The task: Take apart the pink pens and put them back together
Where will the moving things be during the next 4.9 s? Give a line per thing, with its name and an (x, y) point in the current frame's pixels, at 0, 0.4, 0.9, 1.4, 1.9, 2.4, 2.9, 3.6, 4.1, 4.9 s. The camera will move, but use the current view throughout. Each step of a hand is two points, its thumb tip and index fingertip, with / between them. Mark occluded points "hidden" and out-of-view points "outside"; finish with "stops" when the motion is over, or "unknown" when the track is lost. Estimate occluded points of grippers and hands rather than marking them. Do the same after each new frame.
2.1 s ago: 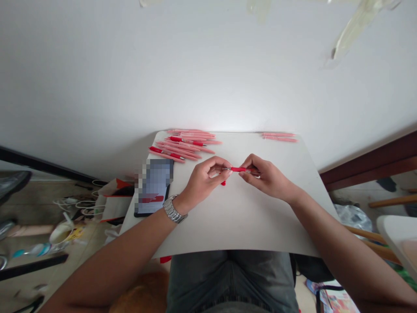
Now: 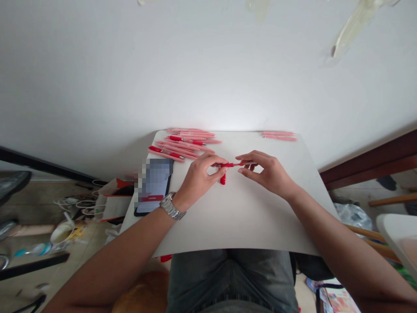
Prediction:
clear pen barrel with red grip: (234, 164) (234, 166) (246, 157) (247, 159) (247, 159) (246, 158) (245, 153) stops
left hand: (227, 169)/(229, 165) (226, 170)/(229, 162) (223, 167)/(226, 164) (223, 167)/(226, 165) (219, 166)/(221, 164) (216, 167)/(221, 163) (218, 170)/(220, 164) (219, 172)/(220, 166) (219, 171)/(219, 164) (216, 168)/(223, 163)
right hand: (241, 171)/(236, 161) (240, 169)/(238, 168) (251, 159)/(252, 162) (250, 162)/(255, 167) (247, 163)/(255, 167) (248, 160)/(257, 166) (238, 175)/(237, 171) (237, 175)/(235, 172) (233, 180)/(229, 172) (232, 179)/(227, 173)

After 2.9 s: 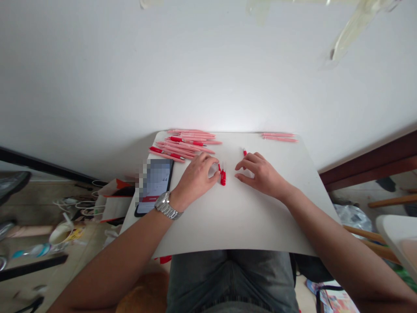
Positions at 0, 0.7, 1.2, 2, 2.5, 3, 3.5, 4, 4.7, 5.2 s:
red pen push button: (220, 168) (219, 168) (218, 166) (219, 163) (221, 163) (222, 163) (225, 162) (228, 162) stops
small white pen click piece: hidden hidden hidden (229, 172) (229, 173) (234, 172) (237, 166) (240, 164) (237, 164) (237, 164)
left hand: (218, 171)/(220, 164) (219, 173)/(220, 167) (219, 171)/(219, 164) (216, 169)/(223, 164) (220, 167)/(223, 166) (220, 167)/(223, 165) (221, 167)/(225, 165) (222, 165)/(226, 165) stops
right hand: (238, 176)/(237, 172) (237, 176)/(235, 173) (233, 181)/(230, 173) (232, 180)/(228, 173) (232, 180)/(228, 175) (237, 175)/(235, 169) (239, 167)/(244, 163) stops

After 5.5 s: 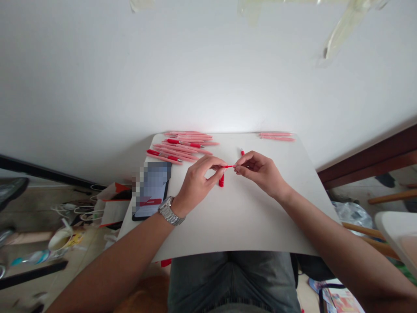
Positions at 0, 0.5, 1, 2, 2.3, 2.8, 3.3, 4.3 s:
red pen cap with clip: (222, 181) (222, 181) (222, 181) (222, 181) (222, 181) (222, 181) (222, 181) (215, 174)
red pen push button: (227, 166) (227, 168) (227, 169) (228, 170) (228, 170) (228, 171) (230, 172) (242, 159)
left hand: (224, 170)/(227, 167) (225, 170)/(226, 167) (225, 171)/(226, 171) (227, 172)/(226, 173) (227, 173)/(226, 174) (229, 174)/(227, 173) (231, 176)/(228, 175) (217, 175)/(222, 170)
right hand: (237, 170)/(239, 167) (235, 173)/(237, 169) (236, 173)/(238, 170) (236, 173)/(237, 170) (235, 173)/(233, 172) (236, 174)/(230, 171) (235, 176)/(229, 175) (239, 165)/(243, 162)

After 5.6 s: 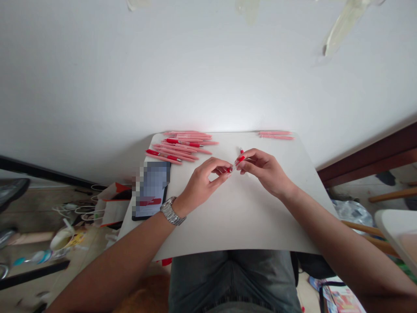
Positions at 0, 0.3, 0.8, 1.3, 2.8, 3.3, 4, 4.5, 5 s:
clear pen barrel with red grip: (242, 152) (242, 152) (242, 152) (242, 152) (242, 152) (244, 158) (244, 158) (245, 153) (254, 146)
right hand: (241, 164)/(240, 163) (241, 165)/(240, 163) (241, 165)/(239, 164) (241, 165)/(238, 163) (251, 154)/(251, 158) (242, 160)/(251, 163) (244, 160)/(251, 167) (243, 152)/(252, 165) (253, 145)/(252, 158)

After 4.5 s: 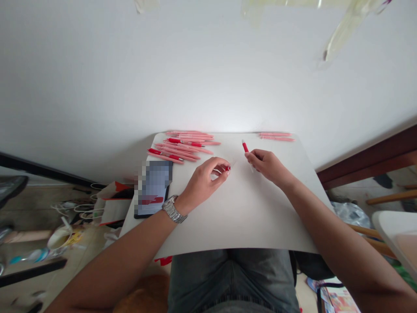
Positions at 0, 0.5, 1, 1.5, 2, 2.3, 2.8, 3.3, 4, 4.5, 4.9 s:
clear pen barrel with red grip: (248, 153) (257, 146) (257, 147) (246, 156) (243, 159) (241, 159) (240, 161) (236, 161) stops
red pen cap with clip: (225, 168) (230, 173) (231, 174) (229, 171) (227, 170) (227, 169) (225, 170) (215, 167) (215, 166) stops
left hand: (228, 172)/(230, 168) (232, 178)/(235, 174) (234, 180)/(236, 175) (233, 176)/(234, 171) (230, 174)/(232, 169) (230, 173)/(233, 169) (229, 173)/(232, 169) (223, 167)/(225, 164) (223, 167)/(228, 163) stops
right hand: (245, 153)/(252, 165) (255, 145)/(254, 159) (252, 148)/(252, 160) (241, 158)/(240, 165) (240, 163)/(232, 163) (238, 165)/(231, 164) (248, 154)/(247, 163) (243, 161)/(242, 164) (245, 166)/(244, 159) (244, 167)/(242, 156) (244, 165)/(243, 164)

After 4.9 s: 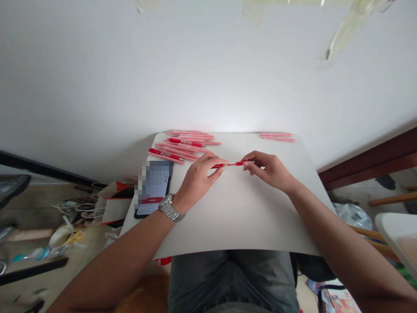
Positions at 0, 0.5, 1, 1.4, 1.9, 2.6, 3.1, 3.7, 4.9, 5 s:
clear pen barrel with red grip: (237, 163) (237, 164) (237, 165) (237, 164) (238, 165) (237, 168) (237, 183) (240, 180) stops
red pen cap with clip: (218, 166) (219, 166) (218, 167) (217, 168) (217, 169) (219, 160) (223, 162) (240, 157) stops
left hand: (222, 167)/(229, 163) (222, 167)/(228, 164) (222, 168)/(229, 165) (223, 169)/(228, 165) (223, 171)/(227, 167) (225, 165)/(218, 148) (230, 168)/(221, 155) (228, 167)/(225, 160) (231, 177)/(239, 164) (231, 177)/(239, 164)
right hand: (244, 165)/(243, 164) (243, 167)/(243, 165) (244, 165)/(243, 169) (244, 167)/(242, 166) (244, 168)/(242, 168) (241, 172)/(237, 171) (236, 178)/(229, 160) (238, 174)/(238, 143) (239, 170)/(235, 149) (239, 171)/(236, 148)

